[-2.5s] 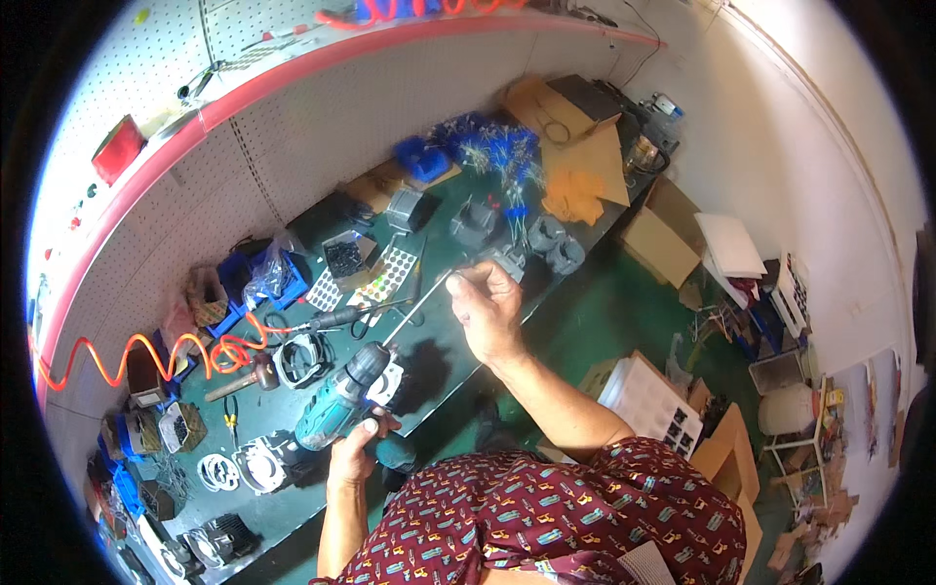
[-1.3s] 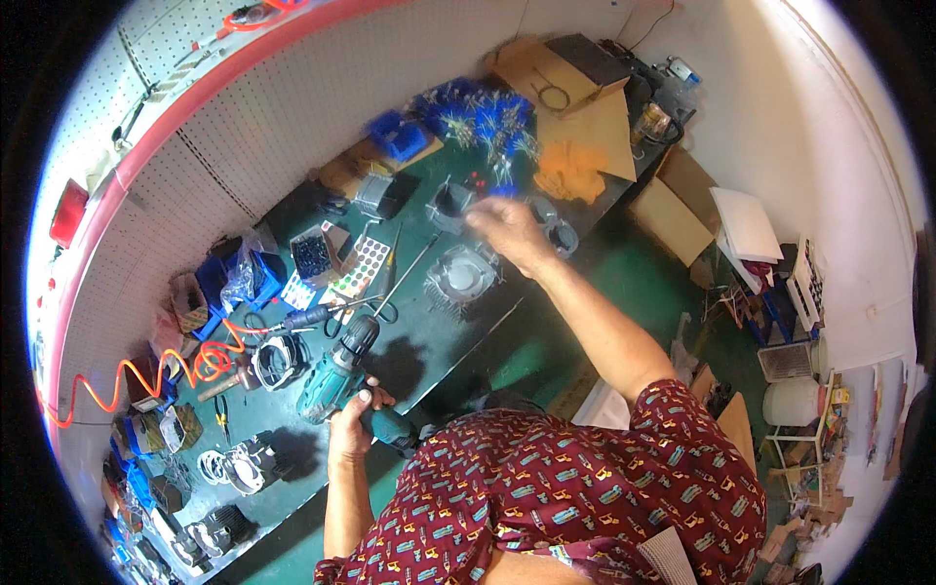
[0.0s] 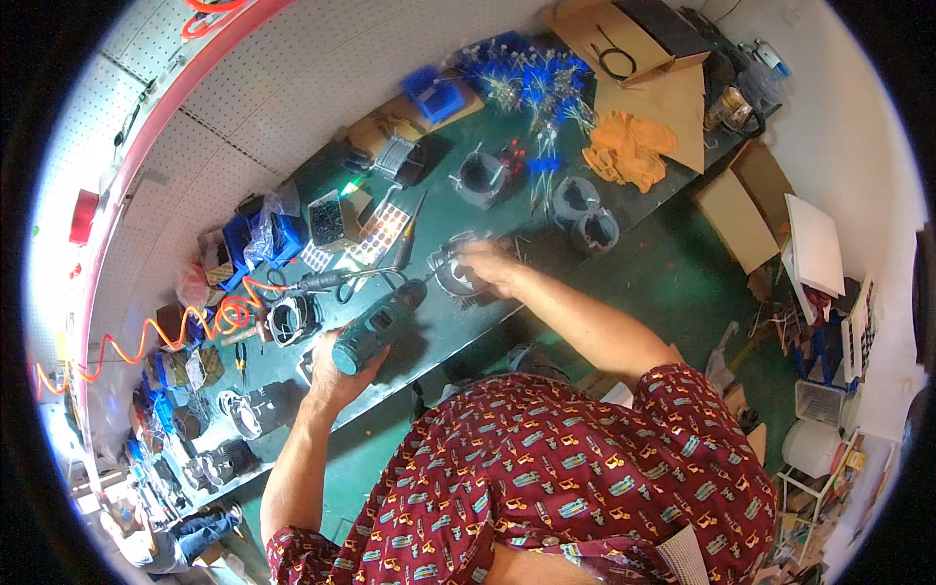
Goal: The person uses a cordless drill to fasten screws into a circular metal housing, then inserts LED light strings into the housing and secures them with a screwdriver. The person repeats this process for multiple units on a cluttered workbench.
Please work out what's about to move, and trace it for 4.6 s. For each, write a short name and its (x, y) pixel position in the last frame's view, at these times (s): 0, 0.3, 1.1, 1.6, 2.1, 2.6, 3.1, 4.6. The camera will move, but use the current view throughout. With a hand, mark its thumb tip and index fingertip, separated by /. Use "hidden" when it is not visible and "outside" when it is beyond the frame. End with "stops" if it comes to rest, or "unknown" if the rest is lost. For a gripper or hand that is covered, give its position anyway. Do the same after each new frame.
teal cordless drill: (374, 329) (371, 319) (398, 223) (393, 214) (392, 221) (393, 227) (395, 233) (344, 484)
round finned metal housing: (462, 269) (463, 269) (459, 272) (452, 272) (450, 274) (452, 276) (451, 276) (495, 252)
left hand: (384, 353)/(375, 340) (381, 344)/(373, 332) (400, 259)/(402, 226) (396, 257)/(395, 230) (404, 263)/(387, 261) (404, 265)/(393, 254) (399, 276)/(397, 264) (371, 493)/(359, 480)
right hand: (458, 259)/(449, 260) (484, 236)/(490, 220) (475, 261)/(479, 232) (469, 265)/(473, 230) (468, 263)/(472, 230) (469, 266)/(471, 231) (470, 266)/(473, 232) (380, 354)/(377, 349)

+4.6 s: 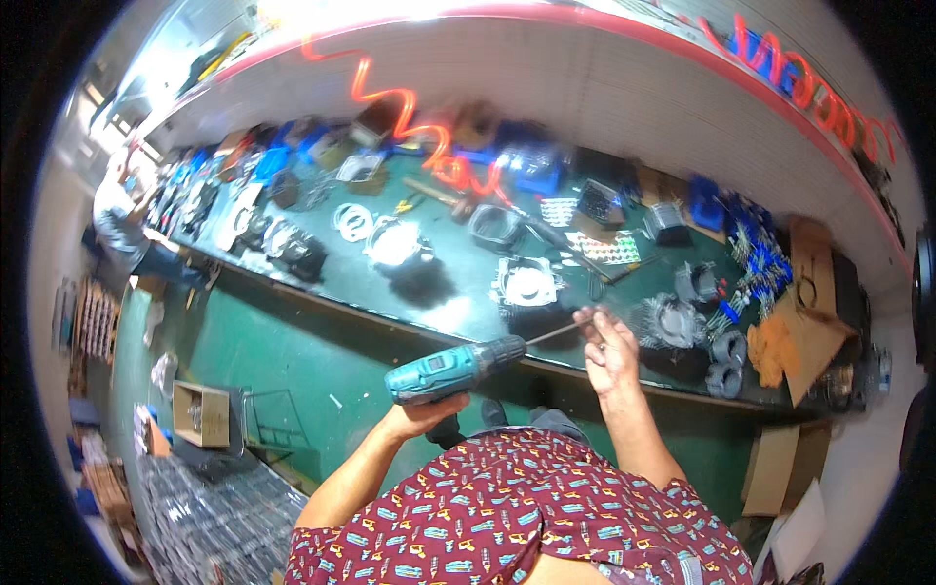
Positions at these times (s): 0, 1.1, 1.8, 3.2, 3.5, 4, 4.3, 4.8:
teal cordless drill: (448, 373) (214, 372) (183, 277) (190, 246) (191, 236) (201, 217) stops
left hand: (465, 401)/(464, 383) (223, 375)/(228, 367) (189, 280)/(196, 279) (191, 248)/(199, 248) (192, 241)/(198, 239) (201, 224)/(208, 221) stops
right hand: (600, 315)/(599, 310) (211, 265)/(220, 268) (277, 201)/(281, 204) (280, 187)/(282, 190) (265, 168)/(266, 168) (254, 162)/(255, 162) stops

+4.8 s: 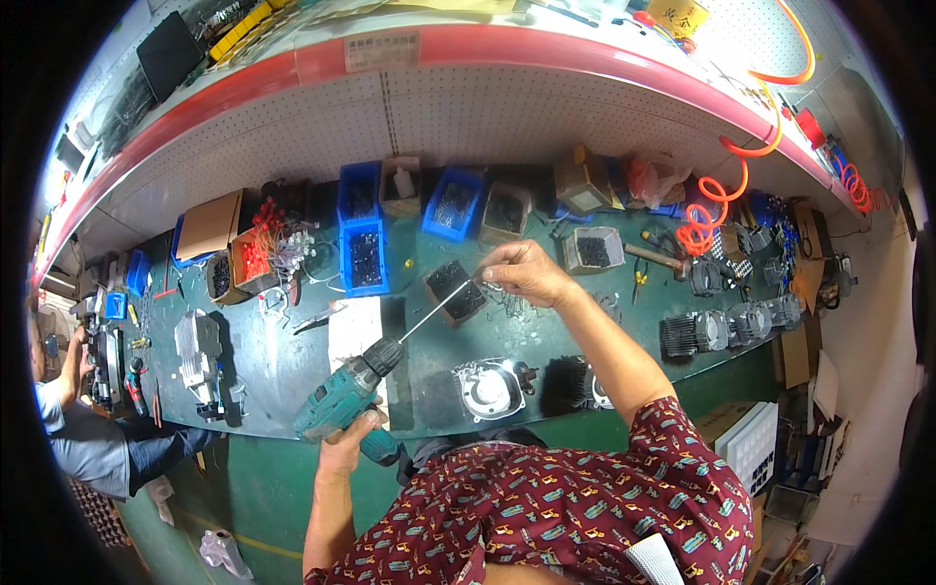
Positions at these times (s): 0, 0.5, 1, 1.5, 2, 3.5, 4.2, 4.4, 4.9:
teal cordless drill: (347, 398) (349, 398) (355, 395) stops
small black screw: (478, 275) (482, 282) (489, 284) (495, 291) stops
left hand: (374, 415)/(371, 400) (378, 419)/(374, 404) (383, 417)/(382, 405) (391, 420)/(388, 407) (394, 422)/(393, 406) (388, 424)/(385, 403) (388, 423)/(386, 401) (385, 421)/(380, 401) (387, 422)/(383, 409)
right hand: (486, 273)/(479, 269) (489, 276)/(485, 275) (496, 282)/(491, 279) (502, 290)/(498, 286) (504, 294)/(498, 291) (507, 282)/(498, 274) (504, 286)/(495, 277) (504, 287)/(496, 281) (501, 292)/(495, 287)

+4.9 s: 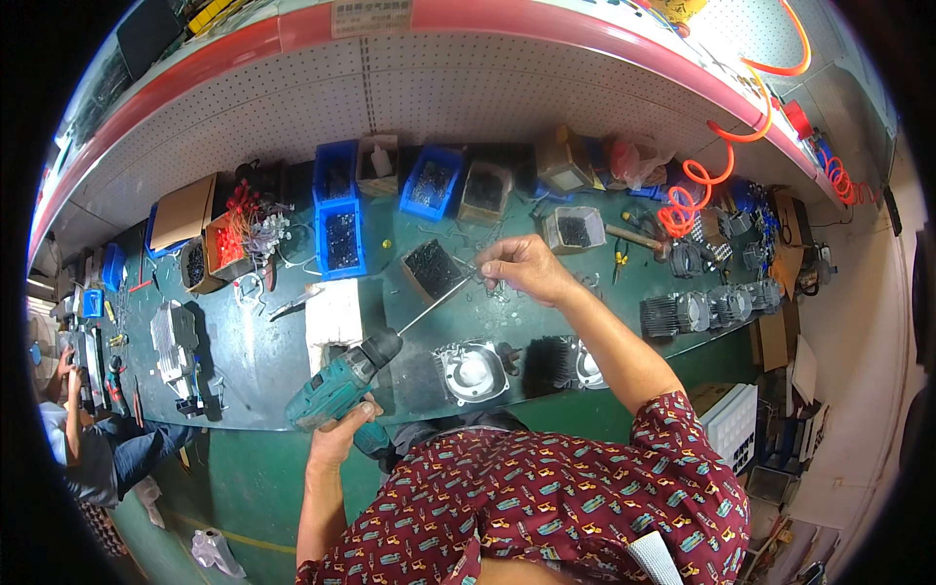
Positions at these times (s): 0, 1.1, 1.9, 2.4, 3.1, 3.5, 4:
teal cordless drill: (341, 388) (348, 389) (343, 382) (321, 380) (316, 412) (310, 414) (288, 402)
small black screw: (478, 271) (485, 285) (458, 277) (396, 256) hidden hidden hidden
left hand: (370, 409)/(365, 395) (376, 411)/(373, 402) (365, 399)/(368, 390) (340, 399)/(350, 389) (334, 424)/(345, 418) (327, 426)/(338, 420) (308, 414)/(319, 406)
right hand: (484, 271)/(477, 267) (489, 287)/(481, 283) (463, 278)/(456, 274) (396, 254)/(394, 250) (348, 189)/(350, 192) (349, 188)/(350, 189) (371, 205)/(378, 204)

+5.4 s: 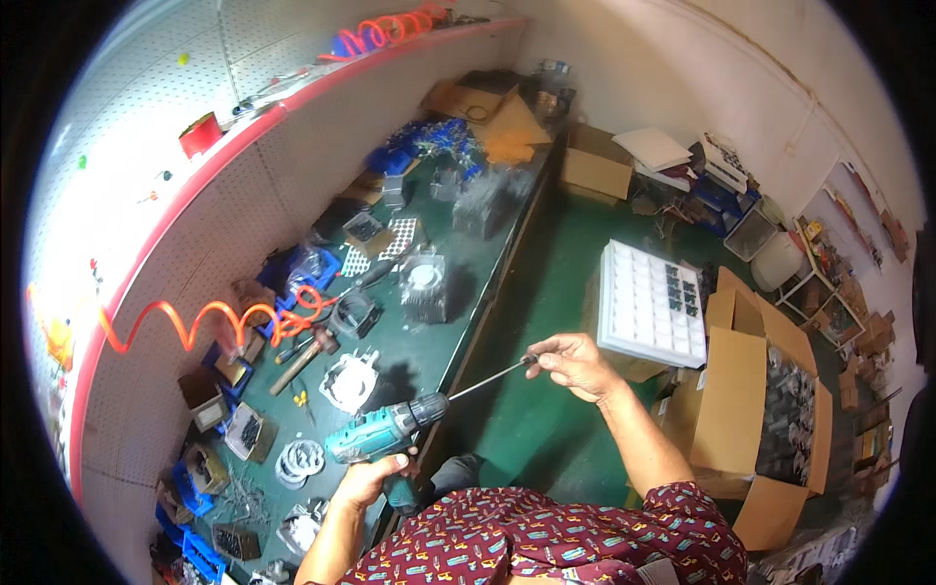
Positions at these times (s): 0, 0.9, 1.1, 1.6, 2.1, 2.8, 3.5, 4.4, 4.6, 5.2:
teal cordless drill: (382, 434) (432, 254) (434, 231) (444, 198) (459, 182) (495, 177) (494, 184) (474, 169) (452, 179) (487, 277)
small black screw: (529, 360) (506, 196) (490, 195) hidden hidden hidden hidden hidden hidden hidden
left hand: (404, 461)/(408, 449) (455, 265)/(446, 262) (459, 241)/(448, 238) (458, 207)/(447, 200) (470, 186)/(460, 185) (503, 180)/(486, 173) (507, 184)/(499, 186) (487, 169)/(474, 172) (469, 182)/(455, 183) (506, 269)/(500, 280)
right hand: (542, 358)/(531, 350) (510, 197)/(506, 194) (496, 191)/(490, 192) (494, 209)/(481, 211) (489, 194)/(486, 192) (470, 202)/(468, 201) (468, 206)/(465, 203) (464, 201)/(463, 200) (465, 203)/(460, 200) (463, 214)/(453, 208)

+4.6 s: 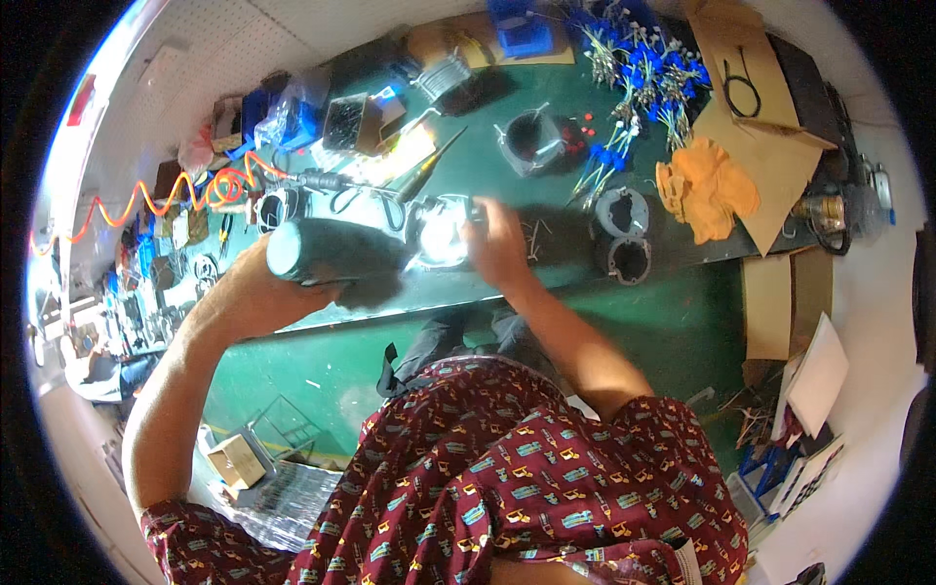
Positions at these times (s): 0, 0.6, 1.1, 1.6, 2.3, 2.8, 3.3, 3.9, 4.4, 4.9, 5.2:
teal cordless drill: (333, 252) (310, 363) (320, 372) (315, 362) (378, 338) (378, 347) (362, 344) (356, 330) (312, 332) (283, 341) (277, 336)
round finned metal housing: (445, 233) (398, 260) (391, 267) (403, 263) (453, 249) (454, 251) (456, 249) (457, 236) (464, 240) (452, 246) (452, 246)
left hand: (329, 297)/(333, 262) (323, 384)/(317, 378) (335, 392)/(330, 379) (324, 378)/(312, 360) (365, 356)/(361, 321) (363, 372)/(366, 329) (359, 371)/(354, 348) (358, 363)/(356, 338) (330, 370)/(325, 339) (304, 367)/(297, 346) (295, 362)/(292, 341)
right hand: (462, 223)/(478, 201) (399, 255)/(419, 223) (390, 259)/(408, 226) (413, 249)/(427, 222) (488, 239)/(497, 223) (486, 241)/(495, 224) (483, 247)/(505, 218) (453, 271)/(453, 270) (461, 260)/(457, 253) (452, 240)/(451, 230) (429, 238)/(426, 233)

